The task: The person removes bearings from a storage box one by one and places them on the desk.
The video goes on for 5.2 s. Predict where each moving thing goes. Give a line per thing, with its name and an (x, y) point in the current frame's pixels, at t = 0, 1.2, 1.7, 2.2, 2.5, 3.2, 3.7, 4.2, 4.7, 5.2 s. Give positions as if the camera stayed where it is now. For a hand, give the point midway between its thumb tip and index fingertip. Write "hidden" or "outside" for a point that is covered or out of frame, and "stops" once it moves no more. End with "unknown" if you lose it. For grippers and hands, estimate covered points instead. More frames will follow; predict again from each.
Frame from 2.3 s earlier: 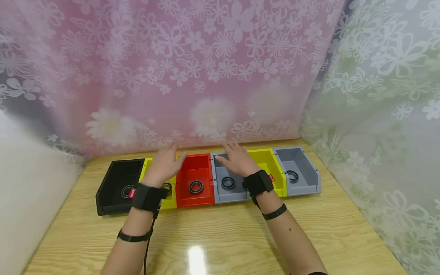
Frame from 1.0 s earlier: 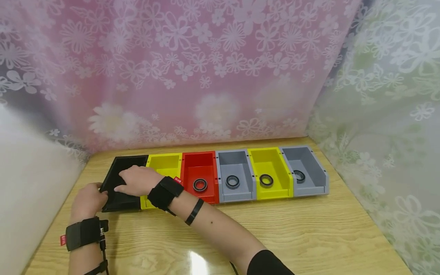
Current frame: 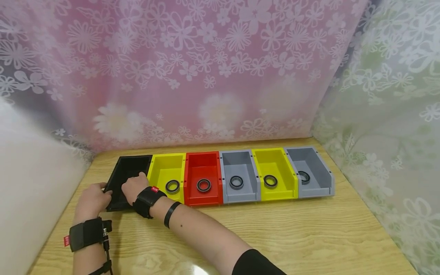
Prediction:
black and silver ring bearing: hidden (126, 189) (112, 184) (114, 209) (121, 225) (128, 238) stops
right hand: (133, 194) (127, 188) (116, 187) (120, 215) (125, 229) (131, 242) (128, 244) stops

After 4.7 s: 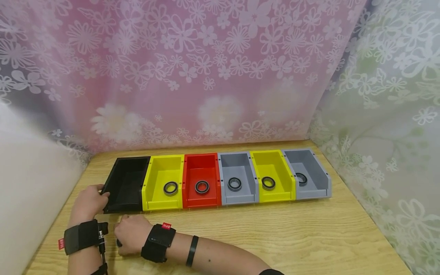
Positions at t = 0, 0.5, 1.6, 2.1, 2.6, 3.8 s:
left hand: (109, 189) (110, 189) (110, 189) (109, 188) (114, 181) (149, 184)
right hand: (124, 244) (124, 244) (131, 205) (144, 185) (157, 175) (166, 173)

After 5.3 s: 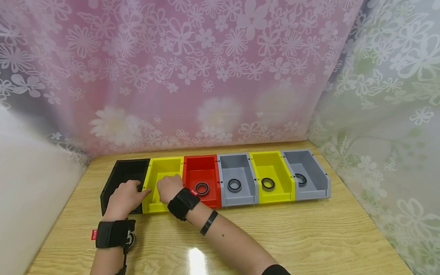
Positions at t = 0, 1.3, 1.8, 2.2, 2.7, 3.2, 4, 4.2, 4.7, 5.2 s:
black and silver ring bearing: hidden hidden hidden hidden hidden hidden (155, 203) (157, 210) (162, 225) (164, 230)
right hand: (167, 196) (168, 195) (168, 194) (165, 195) (161, 192) (160, 192) (159, 208) (161, 215) (166, 227) (168, 231)

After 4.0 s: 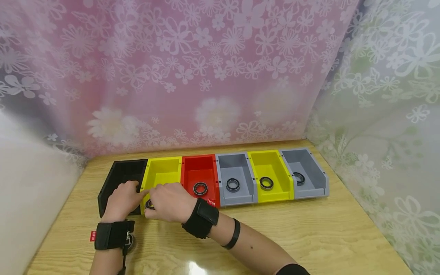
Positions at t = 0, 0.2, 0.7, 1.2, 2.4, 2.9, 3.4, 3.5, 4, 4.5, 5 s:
black and silver ring bearing: (153, 203) (155, 210) (160, 226) (163, 231) hidden hidden (162, 233) stops
right hand: (157, 209) (159, 215) (164, 228) (166, 232) (162, 234) (162, 235) (159, 232) (159, 231) (160, 222) (170, 197) (183, 181)

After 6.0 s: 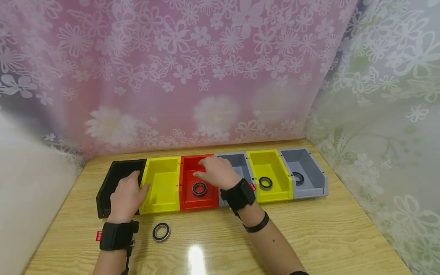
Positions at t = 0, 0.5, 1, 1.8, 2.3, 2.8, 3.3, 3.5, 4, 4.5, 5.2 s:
left hand: (147, 178) (177, 180) (184, 188) stops
right hand: (199, 171) (203, 174) (203, 175) (197, 186) (197, 190) (198, 192) (201, 191) (201, 191) (202, 191) (201, 191) (197, 189)

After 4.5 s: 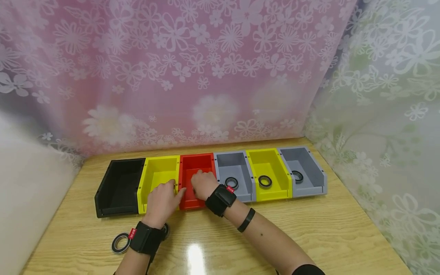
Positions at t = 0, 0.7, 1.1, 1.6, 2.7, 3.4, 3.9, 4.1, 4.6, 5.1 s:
black and silver ring bearing: (199, 191) (195, 186) (195, 190) (197, 202) (199, 221) (199, 226) stops
right hand: (200, 190) (196, 188) (197, 193) (199, 206) (200, 225) (200, 229) (200, 228) (200, 229) (201, 228) (197, 223)

